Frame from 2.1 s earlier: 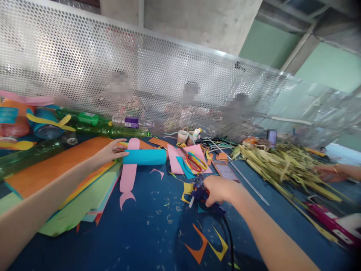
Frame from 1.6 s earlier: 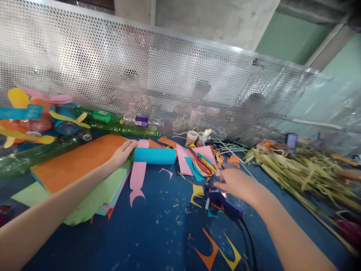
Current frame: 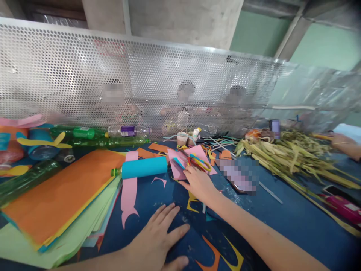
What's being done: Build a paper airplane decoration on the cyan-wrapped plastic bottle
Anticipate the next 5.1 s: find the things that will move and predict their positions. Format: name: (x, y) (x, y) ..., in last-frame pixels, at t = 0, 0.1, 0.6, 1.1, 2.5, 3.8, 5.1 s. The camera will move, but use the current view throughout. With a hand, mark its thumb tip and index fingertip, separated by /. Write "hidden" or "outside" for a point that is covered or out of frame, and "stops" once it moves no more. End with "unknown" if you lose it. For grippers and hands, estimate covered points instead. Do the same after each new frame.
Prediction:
red and yellow scissors: (197, 162) (197, 162) (197, 162) (197, 162) (197, 162) (197, 162) (206, 157)
pink paper strip: hidden hidden hidden hidden (172, 133) (173, 201) (164, 190)
pink paper sheet: (180, 165) (182, 161) (186, 156) (197, 153) (176, 173) stops
left hand: (184, 265)/(191, 226) (184, 266)/(191, 227) (183, 264)/(190, 227) (183, 262)/(191, 227) (183, 260)/(190, 228) (167, 202)/(170, 206) (163, 190)/(166, 190)
right hand: (181, 181)/(184, 175) (185, 173)/(187, 177) (200, 160)/(200, 163) (183, 159)/(184, 155) (174, 128)/(174, 128) (192, 194)/(196, 195) (196, 157)/(200, 169)

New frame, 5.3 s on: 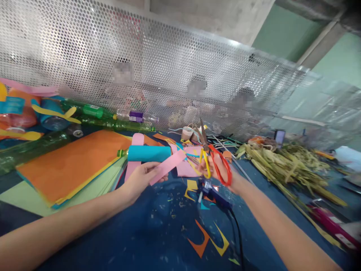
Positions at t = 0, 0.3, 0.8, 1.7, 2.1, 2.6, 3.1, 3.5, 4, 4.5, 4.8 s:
red and yellow scissors: (210, 156) (198, 189) (192, 192) (192, 190) (189, 186) (185, 181) (182, 188) (182, 187) stops
pink paper strip: (167, 167) (163, 147) (168, 160) (168, 162) (170, 154) (161, 149) (163, 149) stops
left hand: (165, 167)/(167, 167) (156, 152)/(160, 151) (164, 162)/(170, 167) (170, 162)/(175, 166) (174, 154)/(175, 153) (162, 145)/(159, 147) (162, 146)/(159, 148) stops
right hand: (213, 154)/(203, 168) (197, 189)/(194, 201) (186, 197)/(185, 201) (186, 193)/(191, 203) unknown

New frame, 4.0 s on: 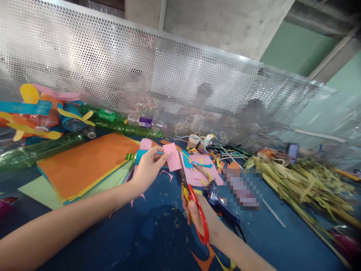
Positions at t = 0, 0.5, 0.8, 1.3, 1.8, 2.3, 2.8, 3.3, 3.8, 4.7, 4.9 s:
cyan-wrapped bottle with pink wings: (141, 156) (141, 156) (141, 156) (141, 156) (141, 156) (141, 156) (141, 156) (141, 156) (141, 156) (155, 161) (155, 159)
red and yellow scissors: (190, 196) (188, 193) (188, 193) (192, 193) (193, 194) (193, 194) (196, 187) (200, 166) stops
pink paper strip: (172, 157) (172, 157) (171, 157) (175, 162) (178, 167) (178, 168) (174, 166) (170, 173) (168, 174) (177, 166) (186, 164)
left hand: (170, 154)/(167, 155) (170, 154)/(166, 155) (171, 154)/(168, 155) (174, 159)/(170, 158) (177, 163)/(174, 163) (177, 163)/(174, 165) (175, 162)/(173, 164) (171, 169)/(173, 166) (168, 169)/(171, 168) (145, 157)/(142, 148) (145, 153)/(144, 152)
right hand: (187, 198)/(185, 207) (185, 200)/(190, 209) (186, 198)/(186, 206) (189, 200)/(183, 204) (190, 199)/(184, 202) (187, 198)/(187, 206) (192, 178)/(190, 192) (196, 164)/(197, 158) (192, 158)/(190, 159) (187, 163)/(186, 163) (195, 162)/(193, 162)

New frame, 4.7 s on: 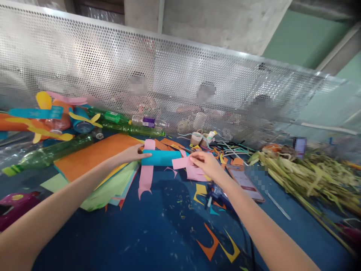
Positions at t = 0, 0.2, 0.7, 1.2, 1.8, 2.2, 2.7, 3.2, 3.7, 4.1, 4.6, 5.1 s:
cyan-wrapped bottle with pink wings: (160, 158) (159, 156) (177, 164) (176, 185) (173, 185) (176, 181) (173, 167) (166, 159) (159, 154) stops
pink paper strip: (180, 163) (189, 160) (218, 143) (174, 176) (172, 177) (177, 171) (196, 153) (194, 163) (198, 157) (196, 155) stops
cyan paper strip: (190, 158) (190, 158) (190, 158) (190, 158) (190, 158) (190, 158) (190, 158) (190, 158) (190, 158) (190, 158) (184, 155) (174, 184)
left hand: (150, 155)/(147, 147) (150, 151)/(149, 150) (162, 160)/(164, 160) (168, 185)/(165, 168) (166, 178)/(168, 166) (167, 186)/(167, 165) (163, 169)/(162, 154) (156, 159)/(153, 149) (148, 151)/(142, 141) (158, 162)/(161, 157) (179, 191)/(183, 192) (176, 179)/(179, 182)
right hand: (190, 159)/(189, 159) (198, 158)/(196, 158) (220, 150)/(219, 149) (185, 174)/(182, 174) (183, 175)/(181, 174) (188, 170)/(186, 170) (204, 156)/(205, 155) (203, 162)/(200, 162) (204, 161)/(199, 159) (196, 164)/(195, 156) (194, 164)/(193, 165) (174, 208)/(173, 210)

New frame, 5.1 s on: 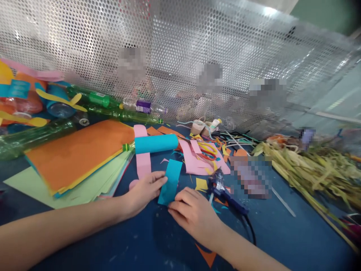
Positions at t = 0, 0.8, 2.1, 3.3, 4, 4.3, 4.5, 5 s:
cyan paper strip: (170, 182) (173, 183) (176, 180) (184, 158) (193, 135) stops
orange paper strip: (170, 132) (170, 132) (170, 132) (170, 132) (170, 132) (170, 132) (171, 126) (191, 112)
left hand: (173, 177)/(176, 180) (171, 178)/(168, 175) (176, 186)/(173, 174) (174, 188)/(175, 176) (176, 193)/(180, 193) stops
right hand: (171, 209)/(169, 210) (180, 192)/(182, 191) (182, 193)/(178, 191) (195, 165)/(185, 157) (194, 134)/(195, 131) (178, 131)/(178, 128) (178, 130)/(178, 128) (192, 115)/(193, 113)

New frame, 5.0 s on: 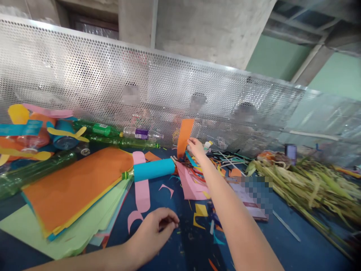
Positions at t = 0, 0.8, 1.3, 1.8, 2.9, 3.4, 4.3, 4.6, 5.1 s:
orange paper strip: (184, 139) (179, 189) (177, 214) (177, 227) (185, 158) (197, 178) stops
orange paper strip: (152, 157) (152, 157) (152, 157) (152, 157) (152, 157) (177, 154) (170, 220) (172, 232) (177, 233)
left hand: (175, 224)/(180, 226) (173, 223)/(169, 190) (167, 216)/(174, 208) (170, 212)/(167, 191) (173, 225)/(179, 216) (173, 225)/(179, 218) (171, 212)/(165, 187) (175, 219)/(164, 186) (176, 230)/(181, 219)
right hand: (186, 140)/(187, 138) (182, 180)/(181, 181) (184, 212)/(183, 201) (183, 217)/(183, 213) (174, 172)/(176, 172) (187, 151)/(184, 151) (178, 239)/(179, 246) (176, 190)/(169, 187) (184, 163)/(175, 162)

